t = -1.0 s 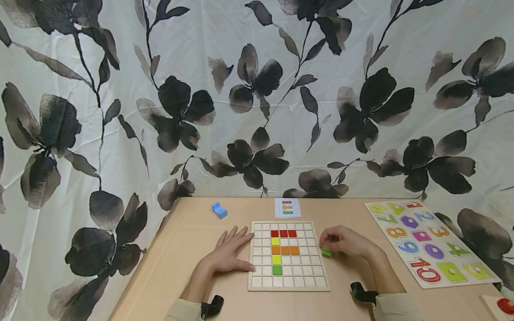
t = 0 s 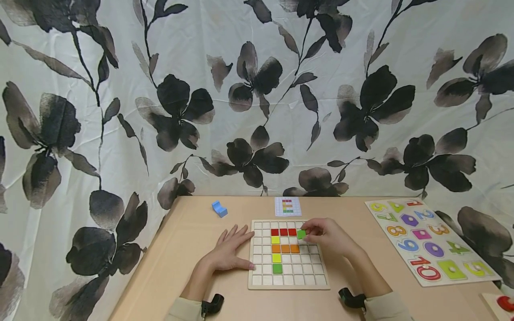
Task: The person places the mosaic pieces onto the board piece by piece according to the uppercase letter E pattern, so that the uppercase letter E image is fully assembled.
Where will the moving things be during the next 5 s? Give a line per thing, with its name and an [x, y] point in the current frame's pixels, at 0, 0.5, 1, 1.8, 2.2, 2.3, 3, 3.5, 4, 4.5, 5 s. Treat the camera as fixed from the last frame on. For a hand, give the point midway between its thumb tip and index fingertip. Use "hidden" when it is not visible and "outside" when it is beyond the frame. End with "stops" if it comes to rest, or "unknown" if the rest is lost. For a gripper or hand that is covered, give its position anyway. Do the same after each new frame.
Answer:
green square mosaic tile: [301, 235] [295, 240] [289, 251] [288, 267] stops
right hand: [302, 237] [295, 245] [289, 256] [287, 271] [287, 272] [287, 272] [288, 264] [298, 245] [312, 235] [326, 232] [338, 249]

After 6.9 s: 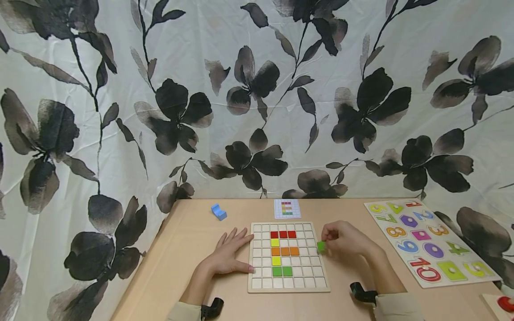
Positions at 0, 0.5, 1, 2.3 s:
green square mosaic tile: [321, 246] [308, 246] [299, 258] hidden
right hand: [324, 247] [309, 247] [297, 258] unknown

